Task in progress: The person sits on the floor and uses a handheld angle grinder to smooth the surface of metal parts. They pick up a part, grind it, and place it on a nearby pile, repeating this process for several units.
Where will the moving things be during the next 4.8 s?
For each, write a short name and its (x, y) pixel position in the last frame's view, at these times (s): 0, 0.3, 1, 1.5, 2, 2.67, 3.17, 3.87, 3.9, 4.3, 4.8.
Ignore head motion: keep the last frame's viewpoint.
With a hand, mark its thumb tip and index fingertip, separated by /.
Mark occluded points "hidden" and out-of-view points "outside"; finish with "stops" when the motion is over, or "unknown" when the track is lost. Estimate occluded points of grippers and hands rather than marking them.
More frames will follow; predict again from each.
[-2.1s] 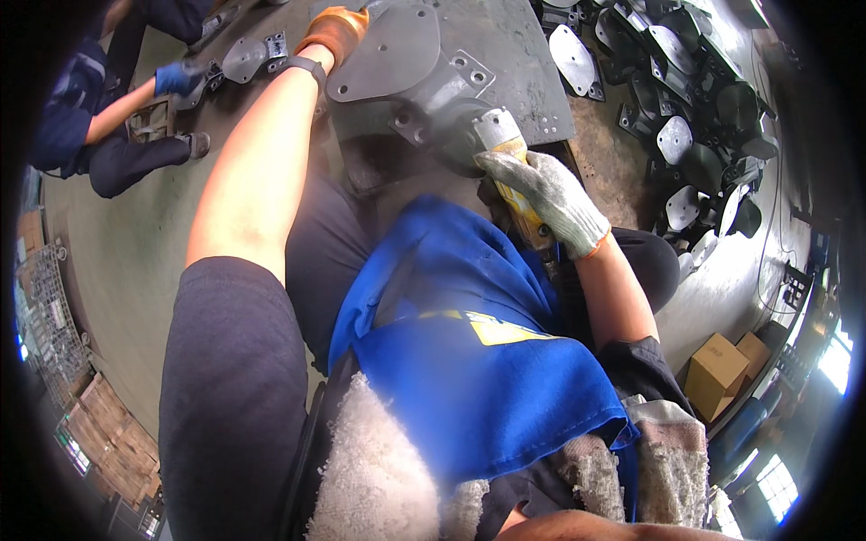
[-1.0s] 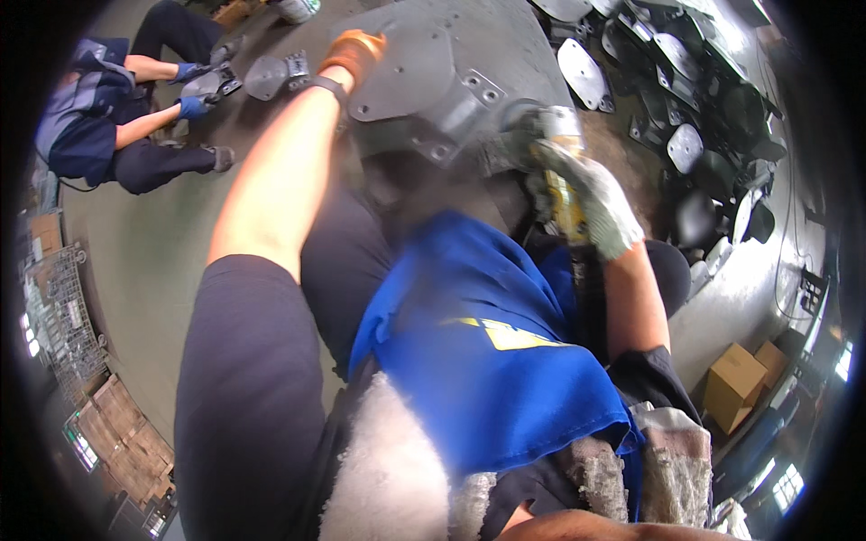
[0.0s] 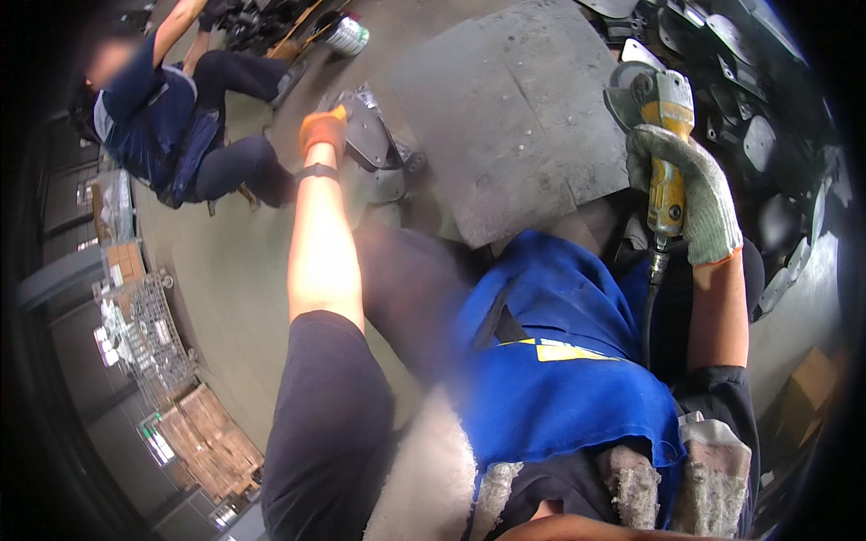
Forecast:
yellow angle grinder: (668, 149) (744, 113) (780, 155) (800, 195) (808, 199) (743, 180) (645, 196) (610, 186) (609, 184) (603, 185) (596, 195)
gray metal plate with bracket: (641, 57) (641, 57) (641, 57) (632, 78) (665, 75) (480, 123) (499, 117) (487, 113) stops
left hand: (343, 108)/(330, 125) (369, 138)/(367, 136) outside (627, 62)/(613, 56) (646, 46)/(640, 46) (430, 83)/(429, 93) (456, 67)/(435, 69) (433, 74)/(430, 67) (430, 73)/(428, 67) (427, 64)/(425, 64) (427, 62)/(422, 61)
right hand: (653, 131)/(640, 134) (759, 124)/(730, 103) (793, 151)/(766, 124) (811, 190)/(791, 161) (816, 189)/(798, 160) (735, 163)/(716, 167) (622, 214)/(624, 205) (587, 205)/(595, 208) (583, 202)/(592, 206) (577, 202)/(583, 207) (572, 217)/(583, 218)

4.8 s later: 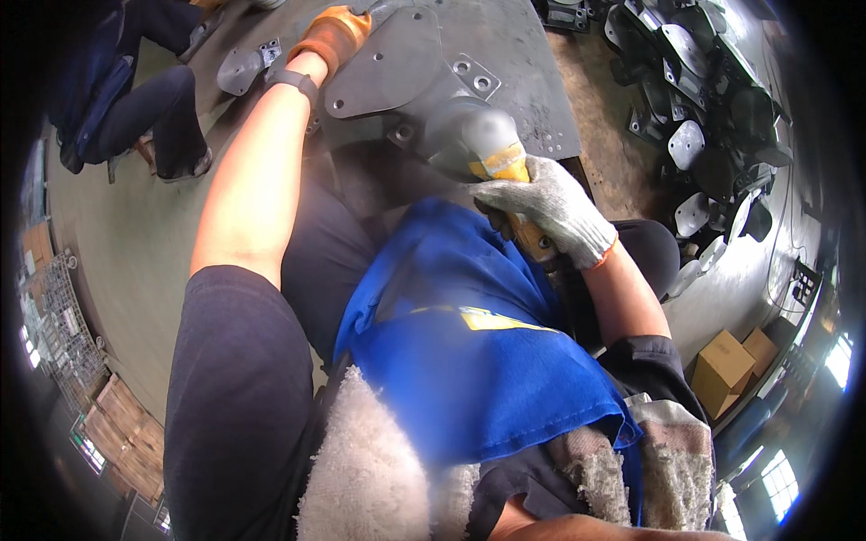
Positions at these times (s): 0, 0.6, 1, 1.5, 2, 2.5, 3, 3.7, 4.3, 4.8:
yellow angle grinder: (506, 172) (501, 183) (501, 186) (506, 179) (519, 176) (534, 167) (538, 160) (546, 154) (515, 173) (572, 166)
right hand: (478, 193)/(488, 194) (472, 206)/(488, 211) (474, 210)/(489, 214) (475, 200)/(489, 206) (486, 190)/(493, 193) (502, 177)/(504, 180) (508, 167)/(508, 167) (518, 158)/(515, 157) (485, 187)/(498, 194) (553, 158)/(542, 165)

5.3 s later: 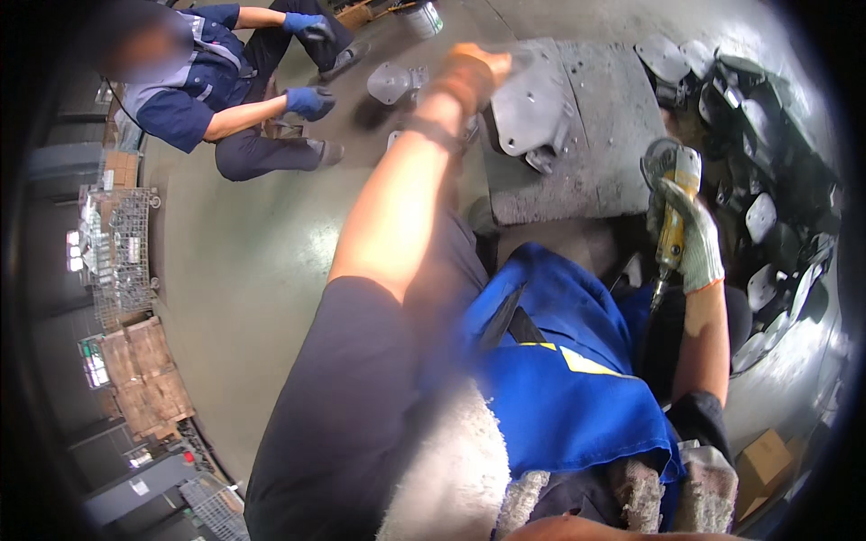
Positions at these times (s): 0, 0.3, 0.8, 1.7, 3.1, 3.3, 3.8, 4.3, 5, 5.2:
yellow angle grinder: (678, 200) (652, 199) (655, 201) (642, 204) (630, 190) (629, 187) (632, 168) (641, 170) (640, 182) (639, 186)
gray metal plate with bracket: (532, 108) (455, 120) (453, 148) (464, 177) (450, 176) (454, 195) stops
left hand: (503, 63)/(473, 66) (389, 76)/(371, 79) (428, 158)/(413, 157) (432, 177)/(422, 166) (422, 187)/(406, 175) (409, 139)/(389, 127) (491, 110)/(480, 95) (529, 82)/(533, 76) (563, 85)/(558, 83) (561, 88)/(553, 82)
right hand: (665, 184)/(656, 184) (640, 185)/(634, 190) (638, 190)/(638, 194) (627, 193)/(627, 202) (615, 181)/(619, 193) (615, 180)/(619, 190) (618, 158)/(624, 165) (624, 181)/(635, 166) (615, 173)/(647, 151) (686, 160)/(718, 137)

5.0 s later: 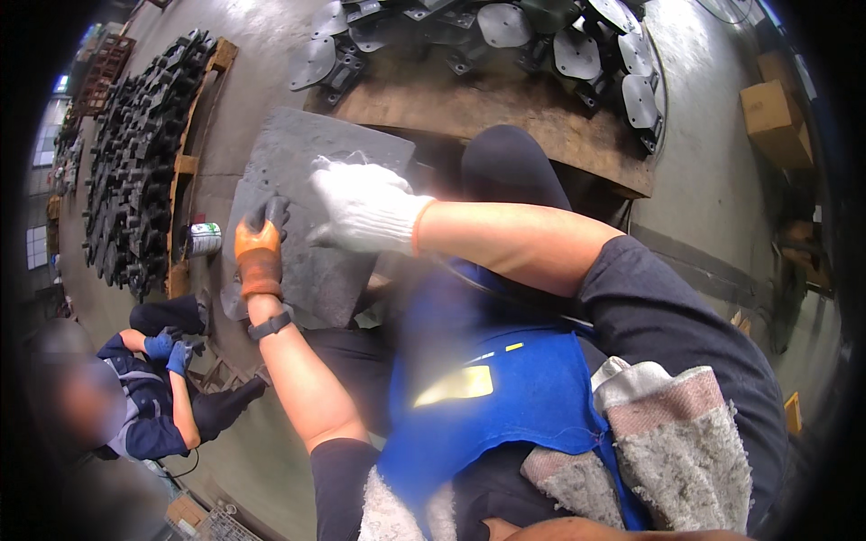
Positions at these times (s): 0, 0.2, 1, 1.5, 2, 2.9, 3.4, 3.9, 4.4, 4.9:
gray metal plate with bracket: (641, 107) (641, 107) (633, 92) (627, 107) (615, 131) (646, 164) (642, 184) (348, 81) (239, 273) (251, 231)
left hand: (265, 210)/(267, 207) (268, 212)/(267, 209) (264, 215)/(265, 209) (264, 217)/(265, 210) (265, 218)/(268, 209) (271, 206)/(271, 207) (258, 204)/(262, 195) (238, 186)/(232, 180) (224, 236)/(214, 232) (218, 240)/(227, 245)
right hand: (313, 243)/(316, 188) (294, 193)/(308, 114) (610, 105)/(633, 104) (628, 99)/(628, 100) (612, 161)/(622, 143) (663, 147)/(662, 143) (638, 179)/(644, 160) (396, 67)/(382, 33) (255, 231)/(235, 220) (313, 175)/(331, 128)

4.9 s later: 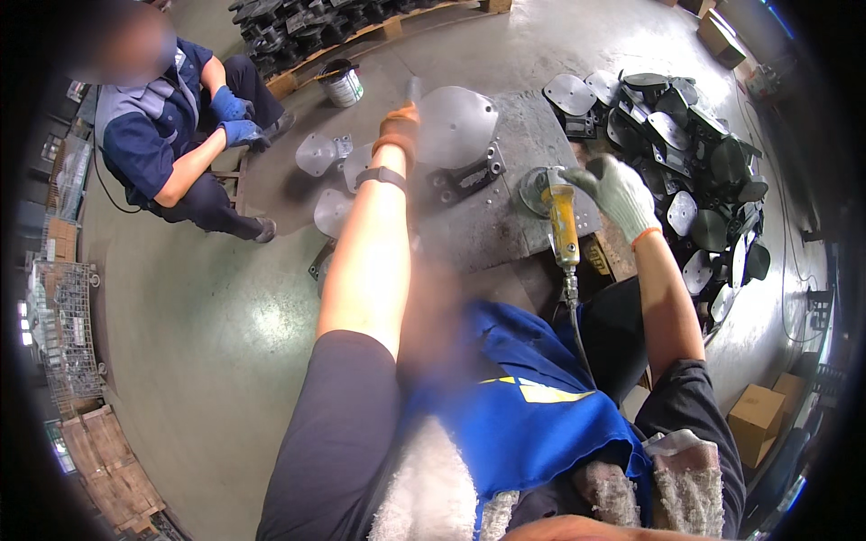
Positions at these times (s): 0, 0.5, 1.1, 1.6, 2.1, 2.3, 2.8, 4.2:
yellow angle grinder: (562, 219) (563, 215) (574, 215) (578, 215) (590, 163) (578, 148) (528, 149) (504, 140)
gray metal plate with bracket: (457, 138) (438, 153) (433, 167) (428, 173) (448, 168) (450, 169) (440, 175) (438, 177)
left hand: (411, 105)/(400, 116) (394, 144)/(377, 152) (403, 111)/(382, 127) (405, 113)/(382, 129) (414, 97)/(402, 119) (404, 94)/(396, 122) stops
right hand: (561, 174)/(588, 164) (531, 198)/(532, 207) (555, 212)/(556, 219) (555, 208)/(555, 215) (578, 157)/(564, 156) (563, 152)/(557, 160) (512, 134)/(508, 161) (488, 128)/(496, 157)

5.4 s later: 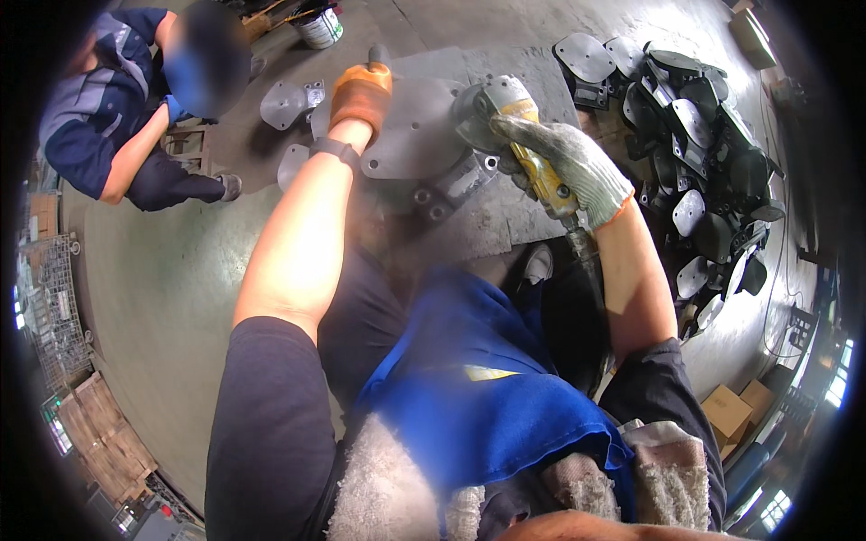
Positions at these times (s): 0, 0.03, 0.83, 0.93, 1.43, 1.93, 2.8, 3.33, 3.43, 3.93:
yellow angle grinder: (526, 142) (525, 140) (558, 163) (569, 175) (587, 226) (605, 239) (525, 235) (541, 252) (540, 249) (520, 261)
gray metal plate with bracket: (422, 139) (422, 140) (429, 136) (424, 133) (423, 154) (405, 153) (400, 148) stops
left hand: (380, 43)/(370, 79) (380, 43)/(370, 79) (404, 67)/(378, 76) (398, 77)/(376, 76) (386, 83)/(362, 106) (369, 87)/(348, 98) (360, 94)/(347, 102) (354, 93)/(350, 97) (355, 93)/(350, 97) (363, 97)/(354, 100)
right hand: (503, 115)/(507, 155) (504, 115)/(506, 155) (543, 139)/(533, 163) (558, 156)/(543, 172) (575, 220)/(562, 218) (591, 232)/(576, 228) (511, 250)/(505, 243) (524, 256)/(514, 249) (528, 246)/(515, 249) (499, 273)/(496, 266)

